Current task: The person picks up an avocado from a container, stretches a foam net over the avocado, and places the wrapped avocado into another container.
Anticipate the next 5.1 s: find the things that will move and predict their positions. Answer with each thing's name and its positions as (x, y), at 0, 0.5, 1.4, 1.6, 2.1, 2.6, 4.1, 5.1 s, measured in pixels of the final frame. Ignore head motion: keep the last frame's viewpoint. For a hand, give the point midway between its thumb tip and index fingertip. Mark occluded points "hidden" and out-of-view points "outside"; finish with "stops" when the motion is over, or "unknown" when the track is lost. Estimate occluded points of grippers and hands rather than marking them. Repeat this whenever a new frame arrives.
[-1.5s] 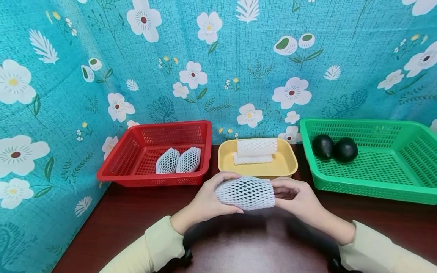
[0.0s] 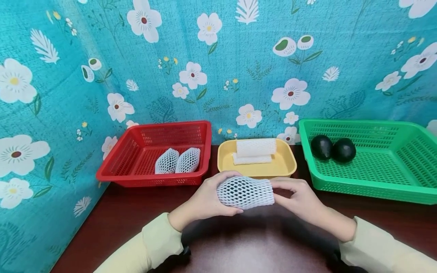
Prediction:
avocado in white foam net: (244, 193) (239, 191) (209, 178) (197, 171) (174, 153) (151, 144) (147, 158) (148, 161)
left hand: (246, 192) (240, 190) (211, 178) (200, 171) (174, 155) (150, 147) (144, 160) (149, 164)
right hand: (270, 191) (278, 187) (320, 158) (329, 151) (345, 135) (346, 137) unknown

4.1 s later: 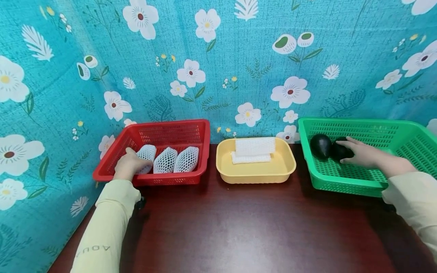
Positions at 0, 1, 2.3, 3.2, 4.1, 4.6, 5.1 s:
dark green avocado: hidden (343, 157) (343, 165) (353, 162) (350, 161) (340, 164) (322, 178)
left hand: (141, 159) (147, 163) (146, 159) (149, 153) (167, 146) (179, 145) (195, 143)

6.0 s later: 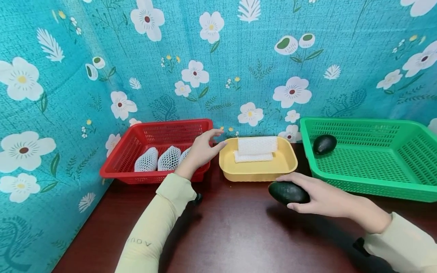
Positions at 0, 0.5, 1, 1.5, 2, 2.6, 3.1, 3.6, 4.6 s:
dark green avocado: (289, 193) (276, 202) (268, 206) (270, 206) (271, 206) (273, 203) (272, 203) stops
white foam net sleeve: (257, 145) (257, 145) (257, 145) (258, 144) (258, 147) (258, 142) (259, 138) (263, 138) (262, 154)
left hand: (229, 137) (243, 136) (251, 143) (250, 141) (249, 146) (250, 143) (253, 143) (254, 143) (254, 160)
right hand: (285, 193) (273, 205) (266, 210) (267, 209) (268, 208) (273, 205) (273, 205) (274, 202) (284, 184)

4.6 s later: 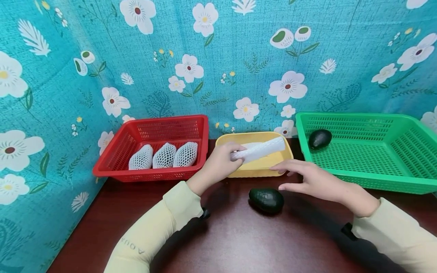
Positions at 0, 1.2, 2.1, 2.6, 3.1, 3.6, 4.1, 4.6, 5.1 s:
white foam net sleeve: (258, 150) (244, 175) (246, 183) (244, 189) (243, 190) (242, 186) (242, 186) (240, 197) (240, 191)
left hand: (250, 156) (237, 181) (251, 186) (250, 187) (248, 188) (241, 183) (236, 180) (243, 190) (235, 181)
right hand: (280, 180) (272, 177) (260, 191) (260, 193) (259, 195) (263, 195) (266, 199) (261, 202) (264, 202)

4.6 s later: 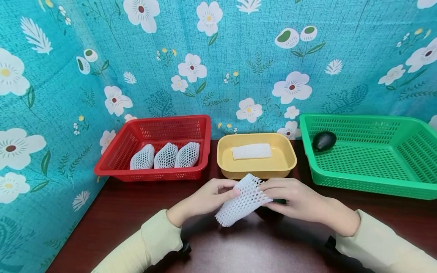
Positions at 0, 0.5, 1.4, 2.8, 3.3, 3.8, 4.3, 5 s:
white foam net sleeve: (242, 199) (242, 193) (240, 193) (238, 196) (237, 196) (237, 191) (230, 180) (219, 183)
left hand: (245, 192) (238, 183) (242, 191) (235, 193) (239, 195) (243, 196) (235, 188) (223, 192)
right hand: (264, 205) (267, 206) (261, 203) (263, 209) (257, 204) (253, 198) (253, 185) (267, 188)

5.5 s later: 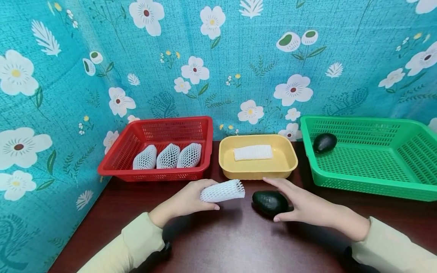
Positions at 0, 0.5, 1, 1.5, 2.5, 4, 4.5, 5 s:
dark green avocado: (270, 202) (270, 202) (270, 202) (273, 194) (270, 195) (257, 195) (253, 191) (250, 190)
white foam net sleeve: (223, 191) (222, 187) (223, 186) (225, 189) (229, 191) (237, 193) (241, 191) (243, 190)
left hand: (224, 198) (223, 193) (224, 193) (226, 195) (229, 195) (240, 194) (244, 192) (248, 191)
right hand: (272, 199) (272, 201) (273, 202) (276, 195) (270, 195) (266, 194) stops

